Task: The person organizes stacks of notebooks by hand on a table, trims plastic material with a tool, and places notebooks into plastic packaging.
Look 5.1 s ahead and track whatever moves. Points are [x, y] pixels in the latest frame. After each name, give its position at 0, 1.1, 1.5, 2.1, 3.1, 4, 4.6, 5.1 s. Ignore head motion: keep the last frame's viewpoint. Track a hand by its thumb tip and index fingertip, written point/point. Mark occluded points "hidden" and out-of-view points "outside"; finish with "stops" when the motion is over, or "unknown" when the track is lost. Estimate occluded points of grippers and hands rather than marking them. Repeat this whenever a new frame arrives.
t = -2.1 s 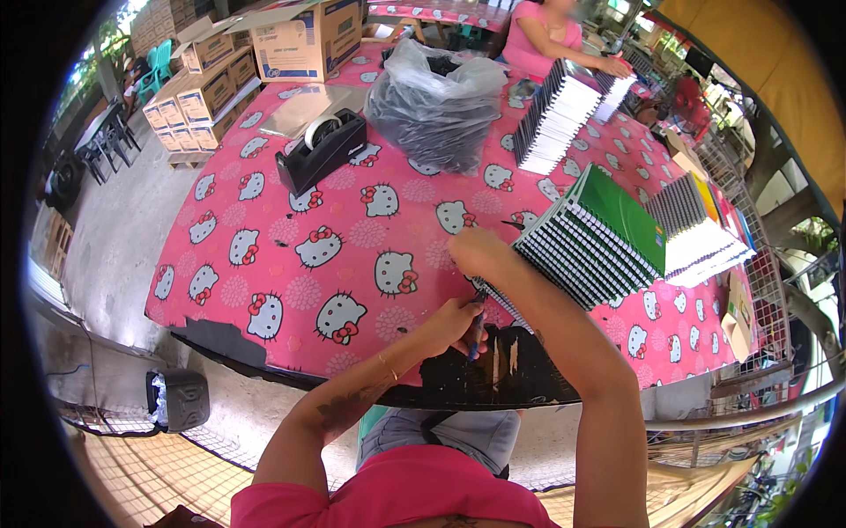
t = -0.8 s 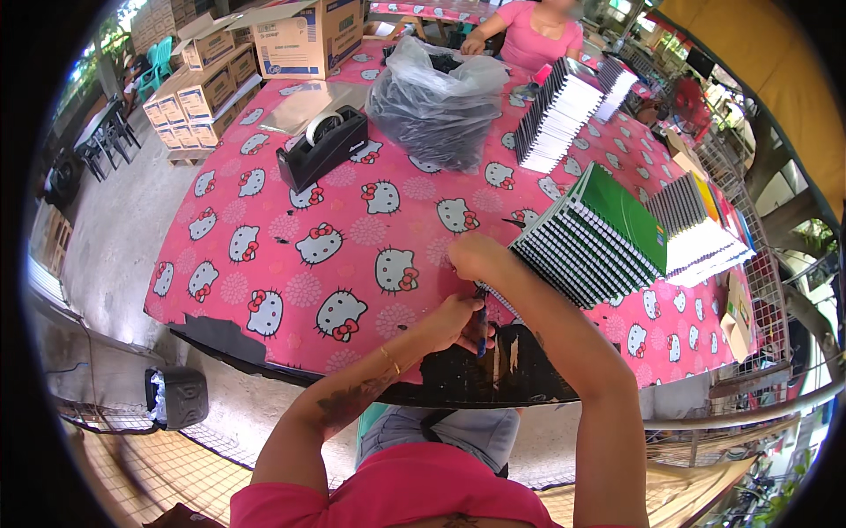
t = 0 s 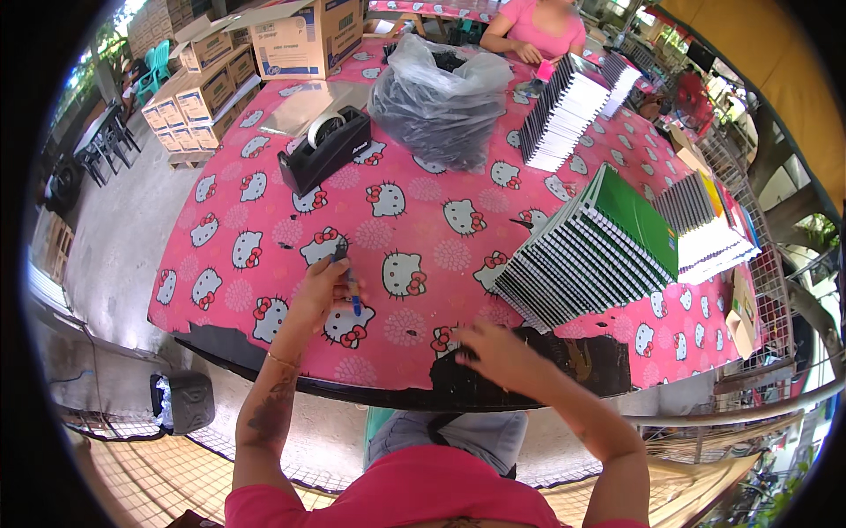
blue-handled cutting pliers: [346, 272] [393, 232] [393, 229] [401, 231] [562, 257] [549, 255] [548, 272] [536, 271]
left hand: [351, 262]/[356, 269] [399, 231]/[398, 233] [401, 225]/[401, 228] [410, 230]/[407, 233] [540, 256]/[558, 245] [529, 248]/[545, 243] [534, 265]/[546, 257] [527, 263]/[537, 258]
right hand: [466, 355]/[458, 335] [448, 260]/[444, 249] [459, 354]/[460, 343] [497, 71]/[500, 61] [590, 239]/[580, 173] [590, 252]/[578, 186] stops

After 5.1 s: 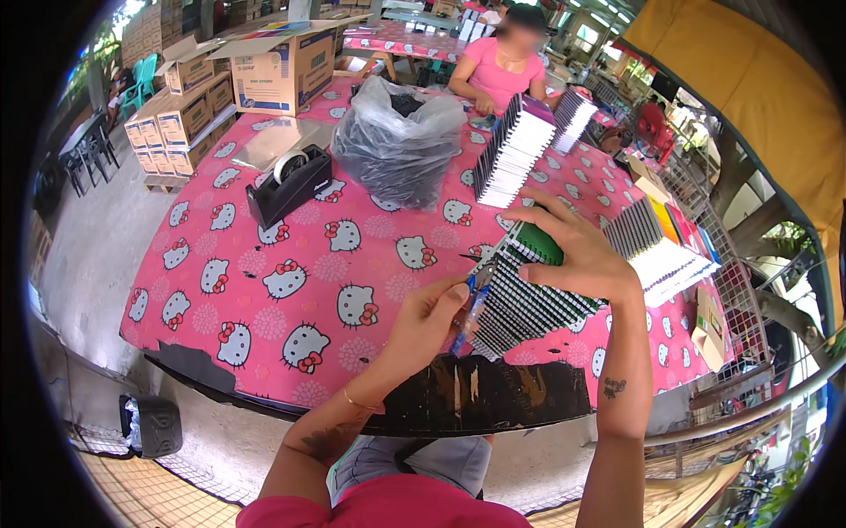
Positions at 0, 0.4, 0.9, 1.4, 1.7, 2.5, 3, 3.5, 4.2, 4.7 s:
blue-handled cutting pliers: [475, 298] [473, 295] [469, 297] [465, 291] [463, 303] [454, 297] [449, 301] [451, 313] [445, 315] [443, 319]
left hand: [463, 290]/[477, 287] [458, 291]/[476, 293] [455, 292]/[470, 284] [457, 303]/[462, 282] [449, 300]/[464, 295] [447, 303]/[452, 296] [444, 308]/[444, 296] [444, 308]/[452, 310] [438, 308]/[448, 310] [434, 316]/[446, 311]

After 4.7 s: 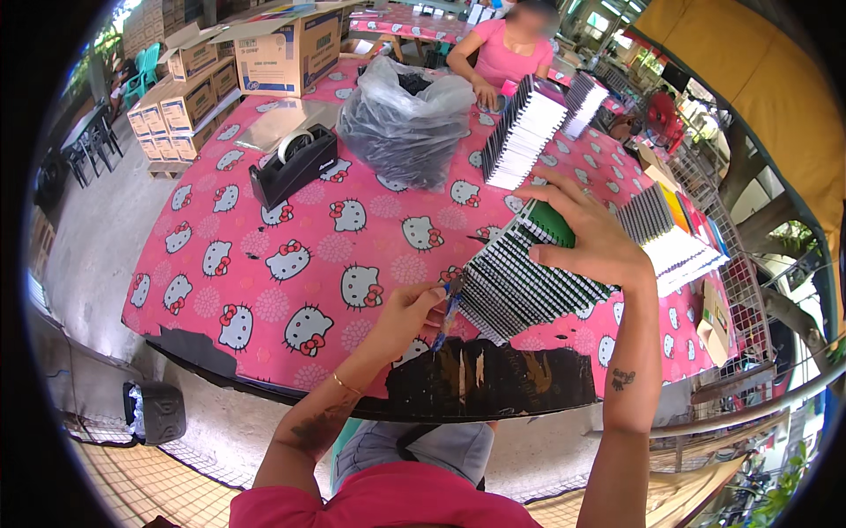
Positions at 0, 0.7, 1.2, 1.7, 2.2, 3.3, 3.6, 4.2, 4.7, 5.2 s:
blue-handled cutting pliers: [449, 301] [444, 295] [434, 299] [441, 303] [436, 304] [438, 318] [439, 318] [436, 321] [437, 321] [428, 324]
left hand: [441, 298]/[453, 293] [449, 300]/[443, 283] [438, 294]/[439, 285] [444, 304]/[441, 290] [436, 301]/[434, 290] [430, 302]/[438, 315] [430, 302]/[439, 313] [428, 304]/[436, 316] [429, 303]/[437, 318] [427, 305]/[430, 319]

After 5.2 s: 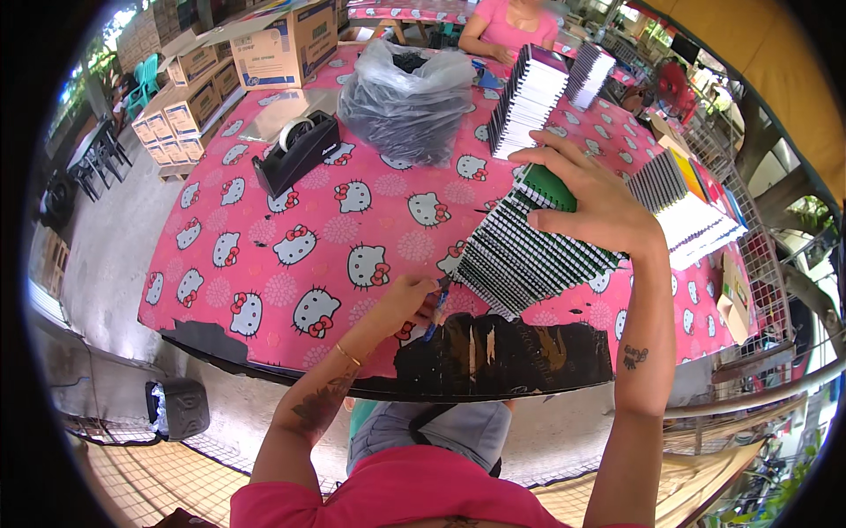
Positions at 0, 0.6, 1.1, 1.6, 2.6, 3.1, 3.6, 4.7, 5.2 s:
blue-handled cutting pliers: [438, 301] [433, 295] [445, 287] [441, 303] [434, 302] [439, 285] [360, 254] [351, 257] [351, 257]
stack of green spiral notebooks: [531, 244] [531, 244] [531, 244] [531, 244] [531, 244] [531, 244] [531, 244] [598, 214] [608, 193]
left hand: [435, 282]/[439, 297] [441, 284]/[435, 293] [446, 289]/[440, 290] [439, 282]/[441, 297] [436, 285]/[437, 295] [440, 284]/[433, 288] [389, 269]/[383, 250] [552, 239]/[554, 243] [569, 213]/[567, 217]
right hand: [536, 223]/[522, 160] [537, 222]/[520, 160] [538, 221]/[523, 159] [537, 222]/[521, 160] [527, 192]/[524, 138] [527, 194]/[526, 140] [716, 192]/[688, 165] [599, 265]/[583, 257] [608, 246]/[599, 245]

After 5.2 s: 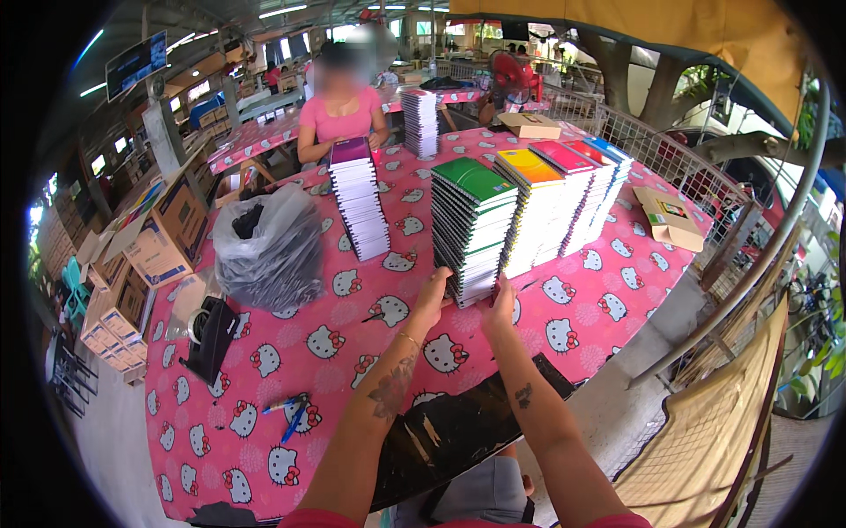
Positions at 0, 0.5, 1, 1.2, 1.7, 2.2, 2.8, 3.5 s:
stack of purple spiral notebooks: [358, 199] [358, 199] [358, 198] [360, 199] [371, 212] [418, 238] [434, 238] [430, 237]
left hand: [448, 271]/[452, 274] [393, 256]/[398, 261] [337, 232]/[355, 231] [345, 234]/[359, 234] [359, 260]/[373, 259] [407, 293]/[416, 291] [400, 261]/[410, 258] [388, 224]/[379, 204]
right hand: [504, 275]/[499, 276] [482, 301]/[495, 293] [384, 255]/[395, 237] [378, 257]/[387, 239] [385, 274]/[392, 262] [433, 293]/[442, 283] [506, 238]/[528, 236] [549, 293]/[573, 282]

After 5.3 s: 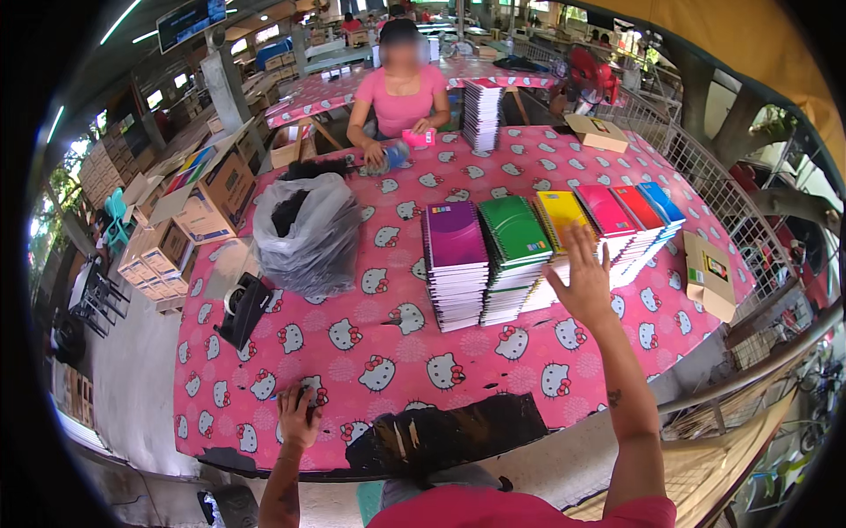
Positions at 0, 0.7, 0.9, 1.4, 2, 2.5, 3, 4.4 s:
blue-handled cutting pliers: [299, 393] [299, 393] [299, 393] [299, 393] [267, 385] [230, 296] hidden [228, 311]
green plastic stool: [370, 499] [370, 499] [370, 499] [370, 499] [370, 499] [395, 521] outside [467, 501]
left hand: [321, 410]/[310, 392] [319, 407]/[304, 387] [317, 410]/[301, 390] [311, 405]/[289, 398] [280, 393]/[273, 385] [234, 299]/[236, 297] [247, 337]/[233, 320] [299, 363]/[274, 349]
right hand: [546, 273]/[568, 228] [507, 266]/[522, 218] [486, 298]/[494, 243] [436, 455]/[415, 431] [433, 455]/[417, 424] [447, 449]/[441, 417] outside [442, 522]/outside

